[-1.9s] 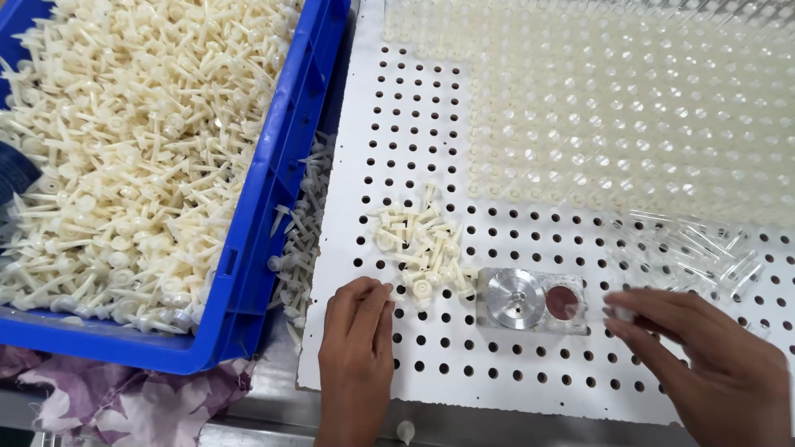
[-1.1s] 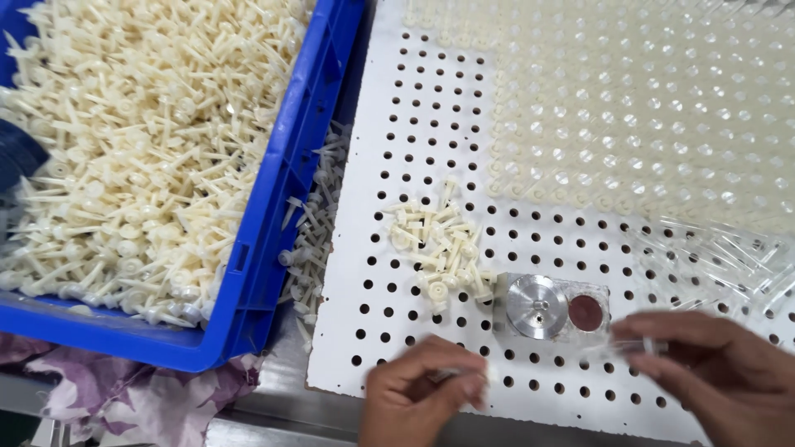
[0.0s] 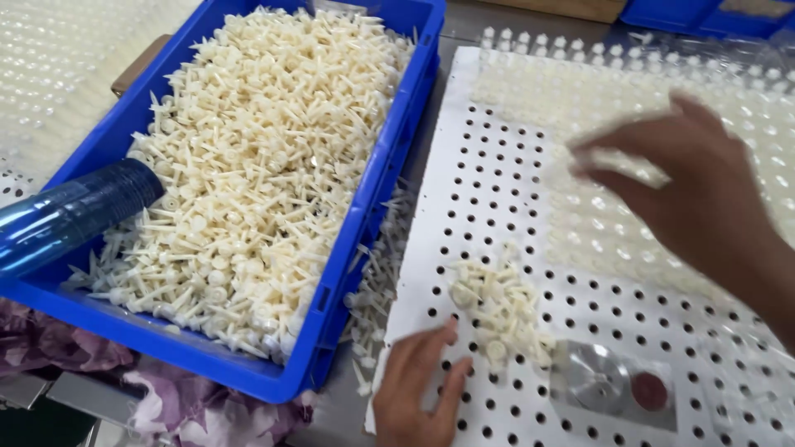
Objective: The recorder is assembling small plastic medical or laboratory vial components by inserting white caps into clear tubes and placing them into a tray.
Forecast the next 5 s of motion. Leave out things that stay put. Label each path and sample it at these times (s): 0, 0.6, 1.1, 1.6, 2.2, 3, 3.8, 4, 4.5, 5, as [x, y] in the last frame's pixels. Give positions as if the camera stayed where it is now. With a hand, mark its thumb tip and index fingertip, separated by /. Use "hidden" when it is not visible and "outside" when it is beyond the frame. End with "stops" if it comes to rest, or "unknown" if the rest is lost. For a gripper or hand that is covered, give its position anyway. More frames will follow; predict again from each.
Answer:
clear plastic tube: [565, 168] [479, 62] hidden hidden hidden hidden hidden hidden hidden hidden
clear plastic tube: hidden hidden hidden hidden hidden hidden [718, 434] [717, 426] [675, 396] outside
left hand: [463, 365]/[450, 328] [483, 378]/[468, 338] [490, 366]/[488, 351] [505, 359]/[501, 349] [474, 350]/[474, 325] [440, 363]/[439, 337] [511, 401]/[504, 386] [505, 409]/[500, 386] [496, 422]/[501, 391] outside
right hand: [582, 180]/[580, 157] [487, 66]/[490, 55] [478, 50]/[477, 49] [476, 43]/[475, 58] [512, 57]/[510, 54] [720, 393]/[721, 372] outside/[726, 424] [738, 442]/[732, 423] [695, 415]/[690, 387] outside/[680, 422]

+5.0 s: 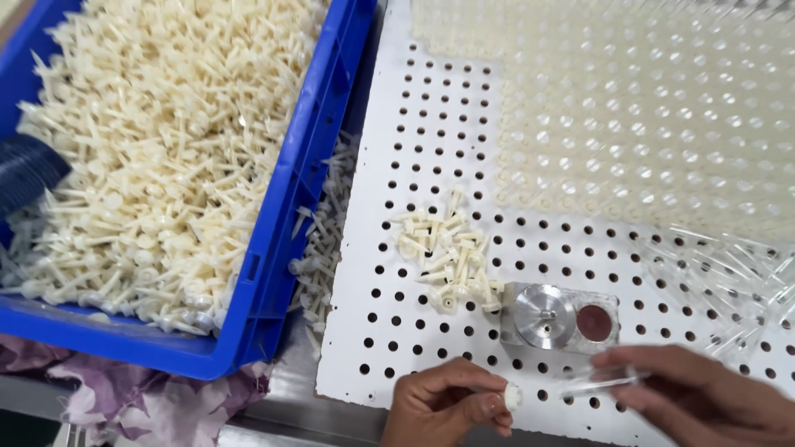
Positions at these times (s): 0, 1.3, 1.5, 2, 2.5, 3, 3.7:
clear plastic tube: [600, 381] outside [408, 6] hidden hidden hidden hidden
clear plastic tube: hidden hidden hidden hidden outside [635, 327] [620, 325]
left hand: [495, 393]/[502, 386] [449, 315]/[447, 294] [451, 316]/[445, 301] [431, 311]/[434, 292] [431, 308]/[432, 290] [450, 319]/[449, 297] [463, 342]/[460, 322]
right hand: [630, 381]/[625, 349] [429, 20]/[423, 6] [412, 15]/outside [776, 298]/[754, 254] outside [655, 347]/[649, 309] [638, 339]/[644, 315]

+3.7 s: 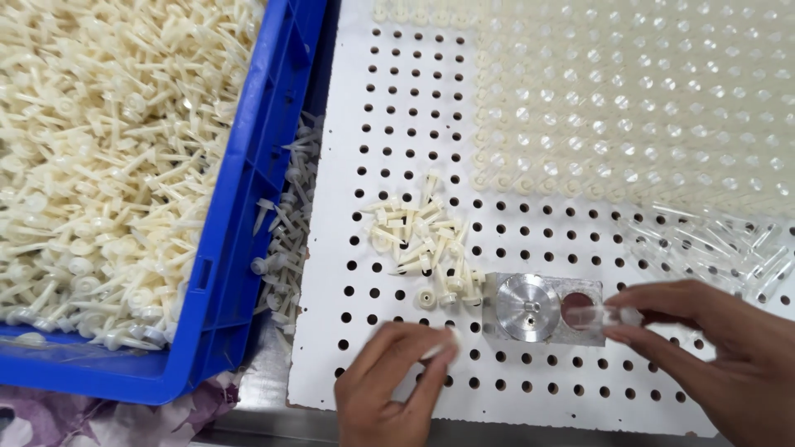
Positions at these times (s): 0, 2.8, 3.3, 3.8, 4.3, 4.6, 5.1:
clear plastic tube: [602, 317] outside [504, 300] [555, 357] [241, 405] [289, 388] [289, 388]
white stemmed cap: [442, 345] [405, 7] [467, 322] [530, 381] [207, 429] [229, 410] [263, 381]
left hand: [443, 348]/[438, 328] [444, 340]/[440, 317] [468, 335]/[464, 310] [500, 377]/[503, 356] [240, 389]/[242, 373] [231, 383]/[214, 365] [446, 276]/[442, 255]
right hand: [621, 331]/[626, 305] outside [557, 297]/[548, 271] [579, 336]/[580, 313] [543, 381]/[534, 364] [621, 372]/[613, 355] [656, 263]/[672, 229]

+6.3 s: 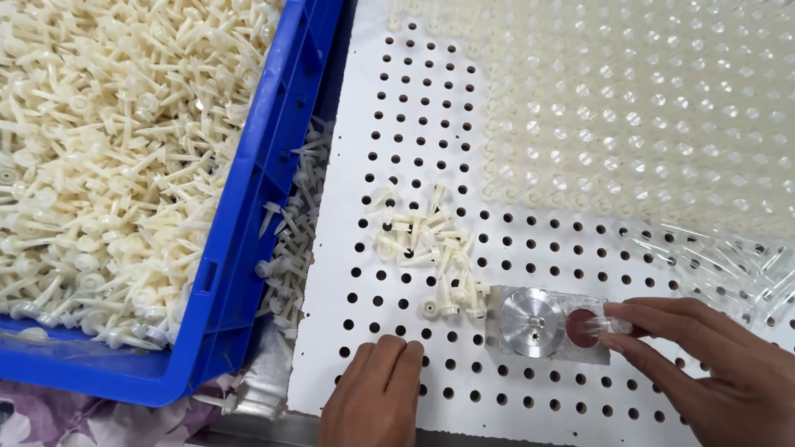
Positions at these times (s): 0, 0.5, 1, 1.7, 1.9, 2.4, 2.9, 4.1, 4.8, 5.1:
clear plastic tube: [602, 325] [574, 398] [557, 388] outside outside hidden hidden hidden hidden hidden
white stemmed cap: hidden [503, 407] [514, 393] hidden hidden hidden hidden hidden hidden hidden
clear plastic tube: hidden hidden hidden hidden hidden hidden [657, 289] [597, 328] [537, 366] [544, 323]
white stemmed cap: hidden hidden hidden hidden hidden [395, 301] [397, 293] [478, 371] [502, 370] [499, 335]
left hand: [403, 380]/[411, 349] [488, 403]/[494, 395] [509, 407]/[513, 395] [440, 318]/[431, 295] [436, 322]/[431, 299] [413, 331]/[413, 297] [416, 316]/[413, 290] [464, 375]/[468, 358] [494, 384]/[497, 371] [483, 366]/[469, 328]
right hand: [618, 340]/[617, 310] [609, 400]/[599, 371] [577, 386]/[574, 368] [432, 0]/outside outside [630, 241]/[643, 210] [659, 302]/[664, 280] [618, 345]/[617, 321] [557, 353]/[552, 350] [586, 326]/[584, 313]

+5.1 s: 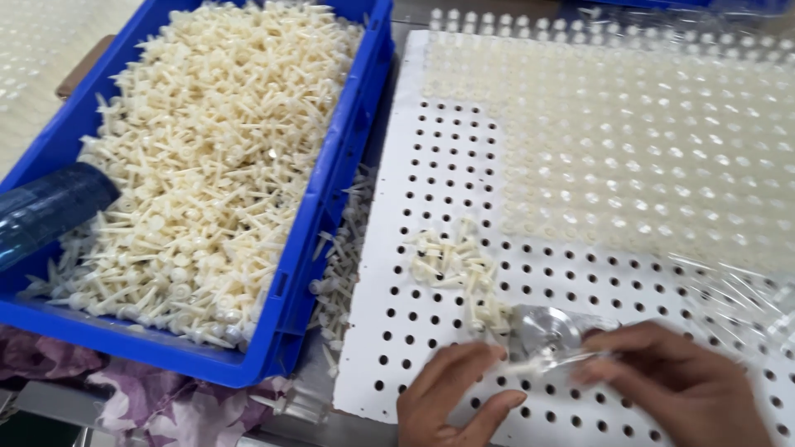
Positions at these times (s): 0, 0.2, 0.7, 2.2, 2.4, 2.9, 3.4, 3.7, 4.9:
clear plastic tube: [565, 358] [577, 207] [507, 96] hidden hidden hidden hidden hidden hidden
white stemmed cap: [522, 368] [549, 218] hidden hidden hidden hidden hidden hidden hidden
clear plastic tube: hidden hidden hidden hidden hidden [638, 357] [661, 371] [636, 366] [599, 424]
white stemmed cap: hidden hidden hidden hidden hidden hidden hidden [407, 380] [523, 427]
small pile of white caps: [460, 273] [460, 273] [460, 273] [470, 345] [460, 349] [435, 352] [451, 345] stops
left hand: [504, 391]/[492, 353] [448, 354]/[422, 308] [427, 338]/[406, 296] [500, 385]/[502, 327] [487, 391]/[485, 356] [441, 379]/[438, 326] [413, 401]/[404, 382] [407, 416]/[416, 385] [502, 423]/[513, 412]
right hand: [605, 362]/[605, 350] [588, 223]/[586, 196] [516, 104]/[517, 95] [671, 289]/[677, 270] [670, 307]/[686, 275] [645, 371]/[648, 342] [673, 382]/[676, 351] [651, 381]/[654, 354] [629, 428]/[621, 401]

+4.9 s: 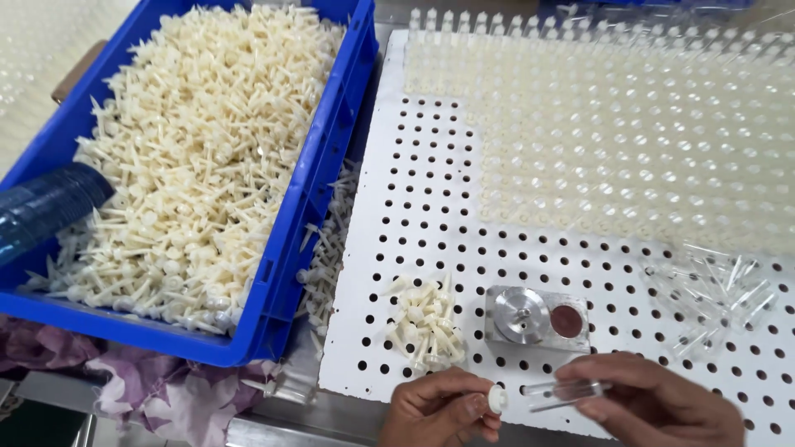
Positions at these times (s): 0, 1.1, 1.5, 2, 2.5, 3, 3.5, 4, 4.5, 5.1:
clear plastic tube: [565, 394] [487, 120] hidden hidden hidden hidden hidden hidden hidden hidden
clear plastic tube: hidden hidden hidden hidden hidden [643, 306] [591, 323] [589, 322] [566, 403] [547, 371]
white stemmed cap: hidden hidden hidden hidden hidden hidden hidden hidden [523, 407] [503, 381]
left hand: [477, 396]/[487, 385] [393, 293]/[384, 272] [392, 298]/[388, 285] [451, 393]/[459, 375] [488, 409]/[494, 393] [493, 419]/[503, 393] [507, 418]/[507, 395] [506, 408]/[506, 393] [509, 405]/[515, 400] [497, 390]/[492, 370]
right hand: [592, 396]/[585, 372] [506, 136]/[503, 126] [511, 130]/[508, 105] [663, 290]/[675, 268] [670, 286]/[677, 264] [641, 322]/[644, 283] [606, 339]/[608, 311] [600, 339]/[606, 310] [596, 403]/[597, 380] [576, 367]/[576, 358]

